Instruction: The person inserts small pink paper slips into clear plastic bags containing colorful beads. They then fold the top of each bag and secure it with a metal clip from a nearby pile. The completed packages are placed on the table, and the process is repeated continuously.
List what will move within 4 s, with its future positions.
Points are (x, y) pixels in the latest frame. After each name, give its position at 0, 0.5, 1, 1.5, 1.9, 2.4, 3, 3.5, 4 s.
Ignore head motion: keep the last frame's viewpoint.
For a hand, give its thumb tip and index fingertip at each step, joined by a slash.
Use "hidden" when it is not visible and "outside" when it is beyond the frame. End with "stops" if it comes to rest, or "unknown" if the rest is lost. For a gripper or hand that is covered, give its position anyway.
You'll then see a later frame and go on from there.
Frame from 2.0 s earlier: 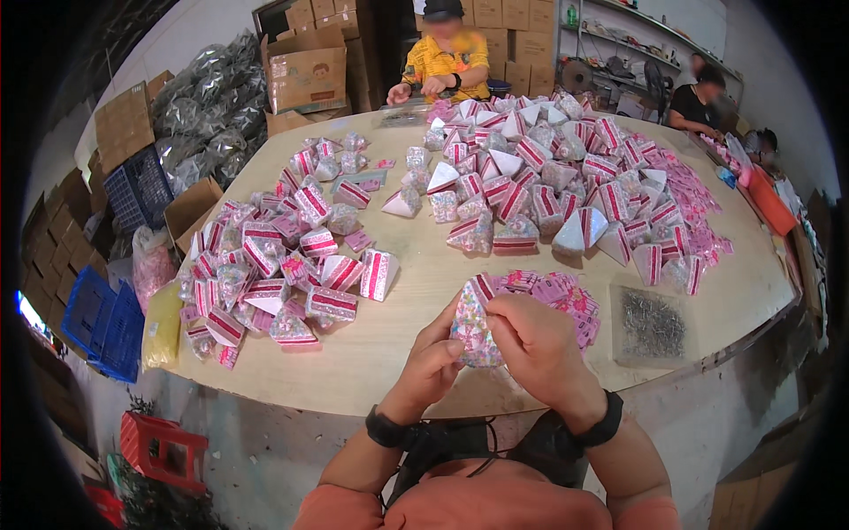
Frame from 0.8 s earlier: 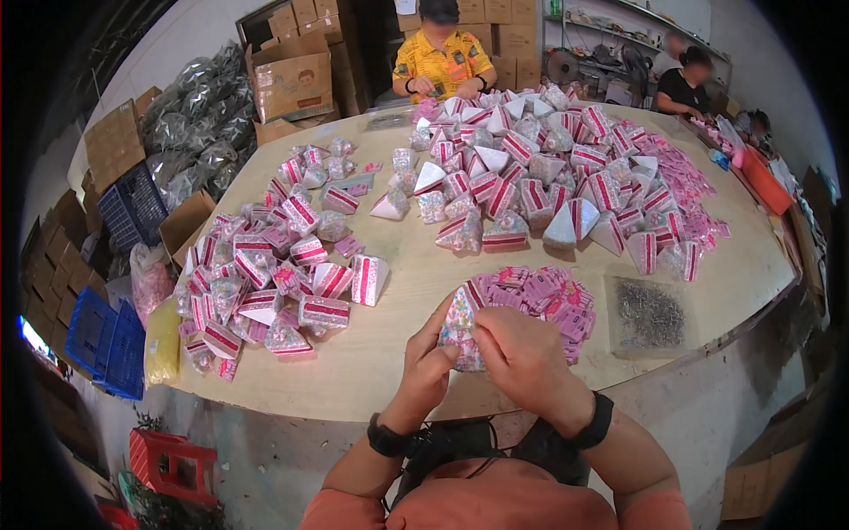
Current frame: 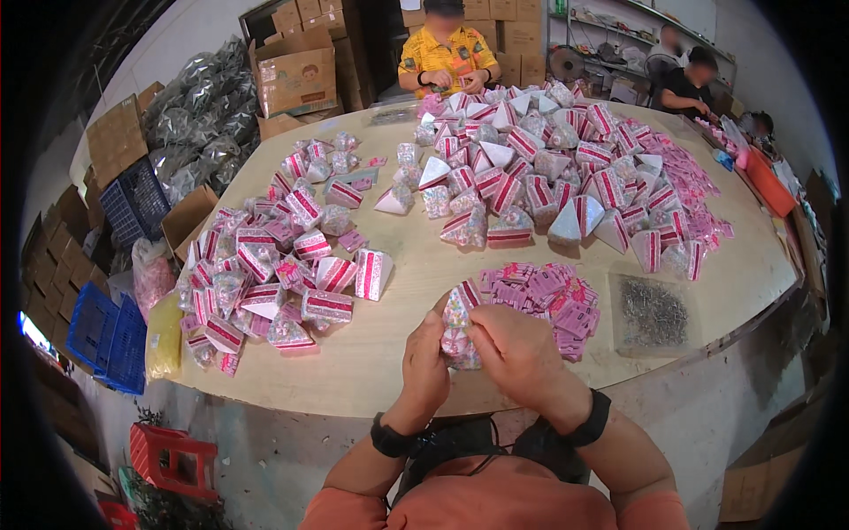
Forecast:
cake-slice shaped bead packet: (460, 326) (459, 314) (457, 312) (460, 309) (460, 308) (464, 305) (392, 274) (295, 254) hidden
pink paper tag: hidden (489, 355) (487, 351) (490, 350) (489, 348) (490, 347) (434, 310) hidden hidden
left hand: (431, 311)/(459, 290) (471, 348)/(436, 279) (474, 343)/(425, 279) (482, 340)/(430, 280) (479, 336)/(431, 279) (472, 337)/(438, 284) (392, 298)/(370, 277) (288, 266)/(274, 249) (314, 284)/(305, 259)
right hand: (474, 333)/(473, 318) (500, 333)/(501, 323) (500, 347)/(504, 342) (502, 346)/(507, 340) (502, 345)/(505, 341) (499, 336)/(497, 324) (553, 425)/(545, 412) unknown

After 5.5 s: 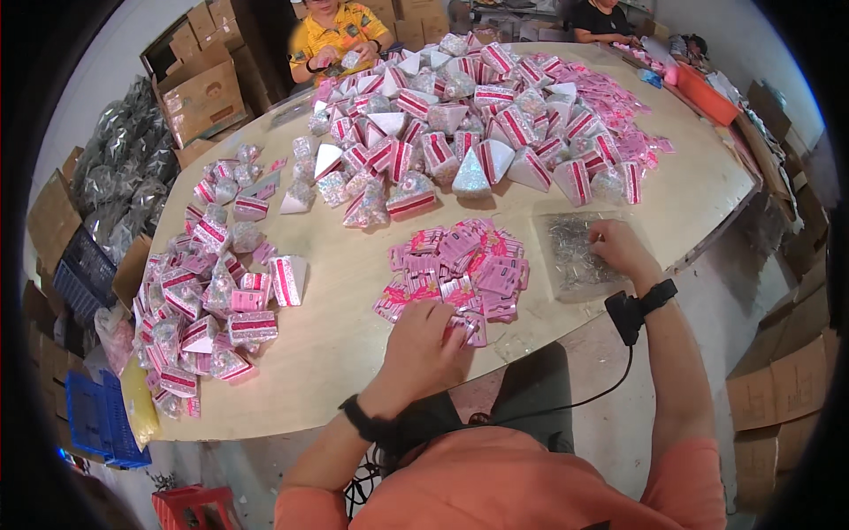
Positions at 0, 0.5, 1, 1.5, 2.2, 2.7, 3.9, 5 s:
pink paper tag: hidden (466, 260) (450, 251) (476, 285) (481, 305) (476, 297) (449, 339) hidden
small metal pin: hidden hidden (596, 222) (499, 262) (482, 282) (470, 272) (446, 312) hidden
left hand: (457, 329)/(448, 317) (473, 262)/(464, 265) (453, 236)/(456, 248) (460, 268)/(470, 263) (469, 288)/(474, 283) (462, 281)/(455, 287) (449, 314)/(440, 322) (372, 219)/(363, 182)
right hand: (598, 245)/(597, 242) (603, 238)/(601, 239) (598, 224)/(598, 221) (503, 265)/(507, 259) (491, 277)/(494, 275) (488, 280)/(477, 262) (446, 330)/(445, 316) (485, 318)/(487, 307)

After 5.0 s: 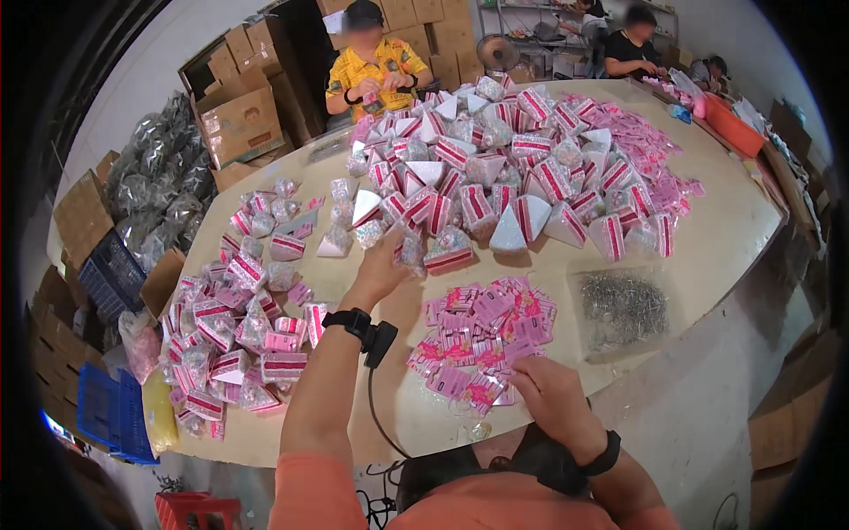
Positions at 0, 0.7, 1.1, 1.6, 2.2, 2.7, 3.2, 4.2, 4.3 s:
cake-slice shaped bead packet: (409, 249) (379, 319) (375, 379) (372, 380) (375, 375) (376, 371) (382, 370) (181, 299) (181, 297)
pink paper tag: hidden (474, 393) (420, 405) (409, 402) (410, 400) (413, 397) (421, 394) hidden hidden
left hand: (408, 269)/(401, 232) (383, 327)/(356, 299) (364, 387)/(367, 350) (370, 392)/(371, 353) (378, 388)/(371, 350) (396, 381)/(371, 352) (409, 375)/(374, 350) (196, 283)/(181, 285) (192, 284)/(175, 285)
right hand: (514, 379)/(516, 368) (485, 375)/(483, 369) (441, 401)/(441, 402) (424, 404)/(426, 403) (429, 397)/(430, 398) (430, 391)/(433, 395) (434, 383)/(431, 378) (499, 365)/(495, 358) (510, 357)/(505, 350)

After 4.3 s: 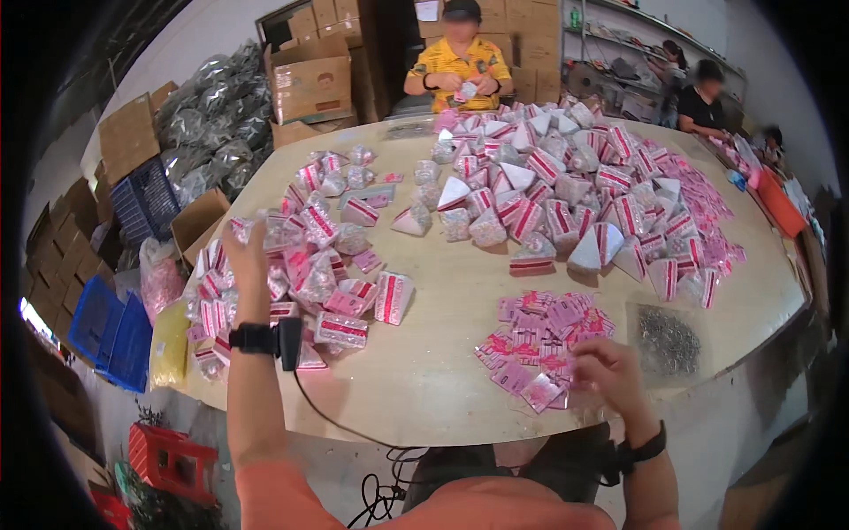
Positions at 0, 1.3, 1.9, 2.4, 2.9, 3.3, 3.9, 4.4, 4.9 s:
pink paper tag: hidden hidden hidden hidden hidden hidden (525, 297) (531, 297) (551, 349)
small metal pin: hidden hidden (669, 344) (645, 354) (599, 371) (593, 376) (594, 375) (593, 369) (585, 373)
left hand: (260, 220)/(236, 217) (463, 375)/(465, 354) (461, 372)/(466, 353) (466, 370)/(473, 356) (523, 262)/(519, 242) (527, 258)/(509, 245) (526, 314)/(535, 288) (531, 301)/(537, 278) (540, 347)/(549, 307)
right hand: (578, 363)/(574, 357) (674, 345)/(670, 339) (675, 341)/(670, 341) (648, 353)/(643, 354) (599, 373)/(597, 371) (597, 376)/(596, 375) (596, 377)/(595, 375) (594, 372)/(593, 368) (594, 370)/(592, 365)

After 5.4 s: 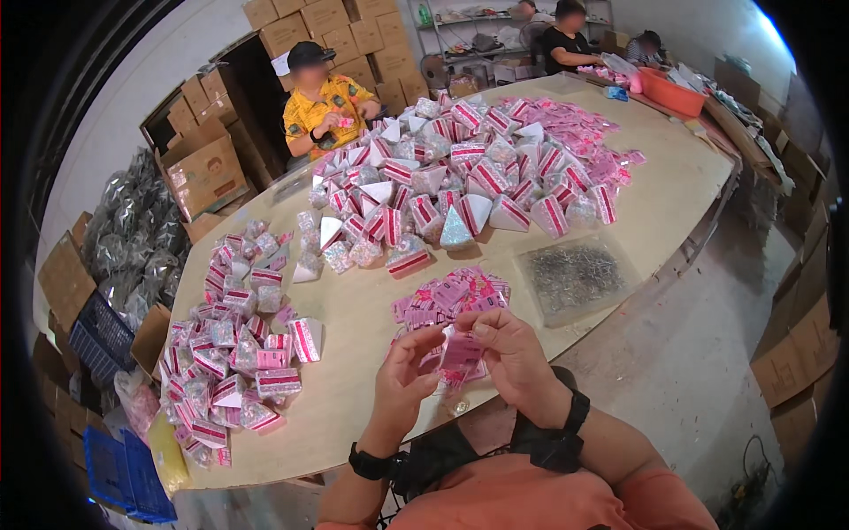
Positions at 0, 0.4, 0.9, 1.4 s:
pink paper tag: (459, 351) (456, 370) (458, 378) (481, 410)
small metal pin: (455, 327) (448, 346) (449, 350) (452, 373)
left hand: (443, 374)/(430, 332) (444, 349)/(437, 346) (446, 353)/(439, 357) (456, 392)/(466, 348)
right hand: (477, 324)/(470, 320) (459, 344)/(455, 338) (458, 347)/(453, 353) (454, 374)/(456, 383)

